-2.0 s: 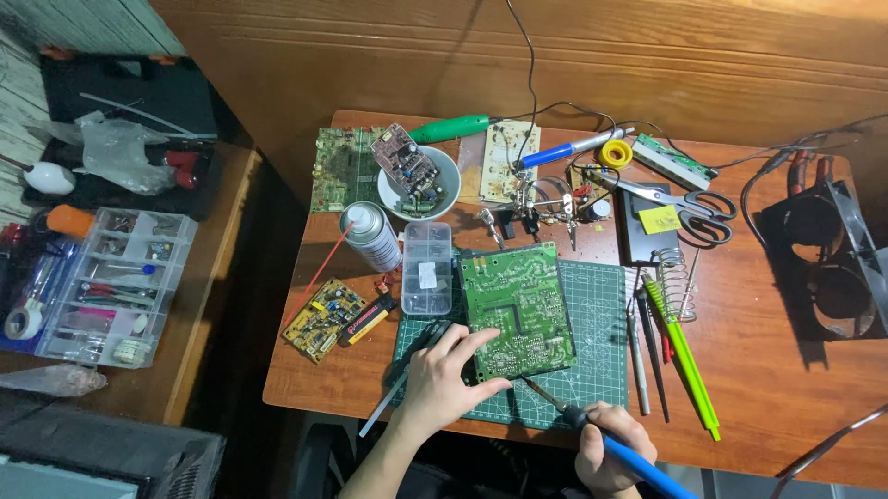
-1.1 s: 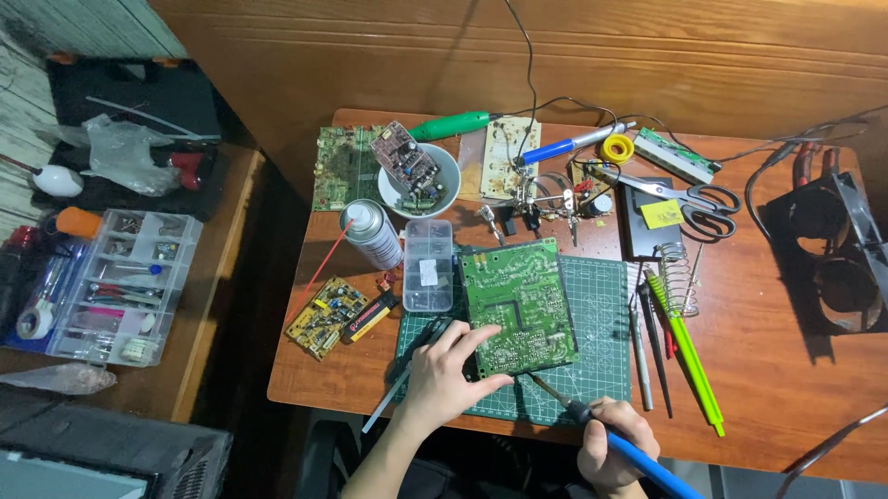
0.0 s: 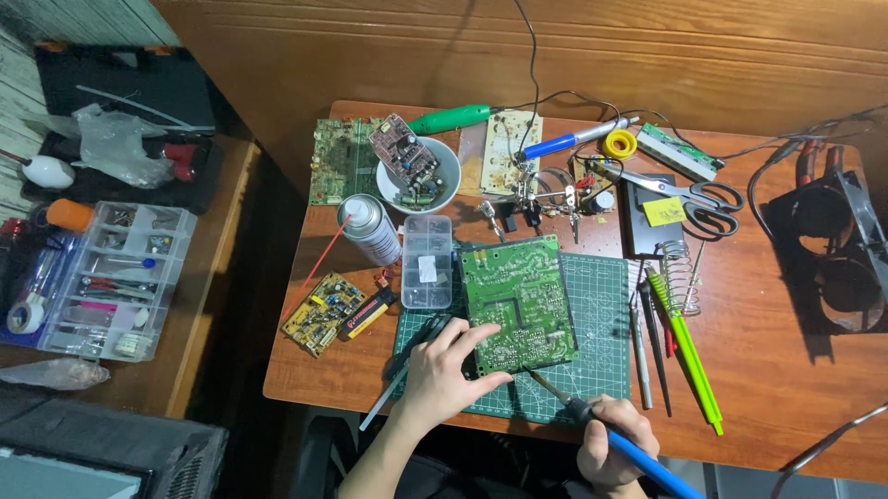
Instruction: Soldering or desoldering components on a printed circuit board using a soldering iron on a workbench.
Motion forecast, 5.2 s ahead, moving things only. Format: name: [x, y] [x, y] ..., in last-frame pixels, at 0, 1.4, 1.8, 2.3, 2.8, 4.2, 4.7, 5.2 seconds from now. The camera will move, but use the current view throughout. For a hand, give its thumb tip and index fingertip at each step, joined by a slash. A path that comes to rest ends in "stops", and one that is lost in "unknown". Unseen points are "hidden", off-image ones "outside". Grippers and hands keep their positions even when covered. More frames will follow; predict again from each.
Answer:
blue-handled soldering iron: [610, 435] [638, 436] [646, 442] [625, 432] [617, 433] [607, 430] stops
left hand: [509, 376]/[495, 329] [509, 381]/[490, 312] [508, 380]/[494, 314] stops
right hand: [597, 423]/[598, 410] [627, 424]/[628, 413] [637, 429]/[638, 416] [616, 421]/[614, 411] [606, 421]/[604, 410] [592, 415]/[593, 404] [602, 418]/[601, 407] [599, 414]/[601, 401]

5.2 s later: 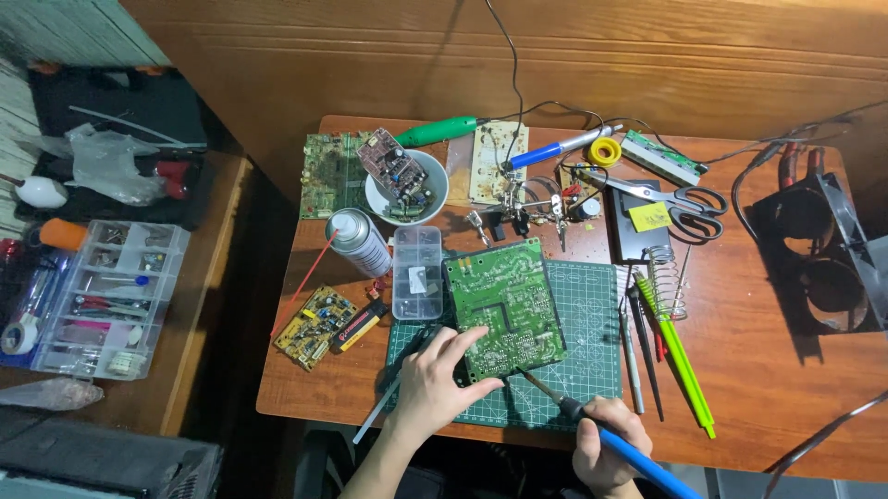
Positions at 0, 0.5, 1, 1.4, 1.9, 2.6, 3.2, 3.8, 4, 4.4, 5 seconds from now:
blue-handled soldering iron: [604, 434] [599, 434] [644, 443] [640, 464] [667, 455] [670, 455] [615, 438] [606, 434] stops
right hand: [590, 421]/[593, 408] [583, 420]/[588, 408] [631, 428]/[633, 422] [626, 448]/[624, 440] [656, 435]/[657, 433] [658, 435]/[662, 433] [596, 422]/[596, 412] [587, 419]/[589, 408] stops

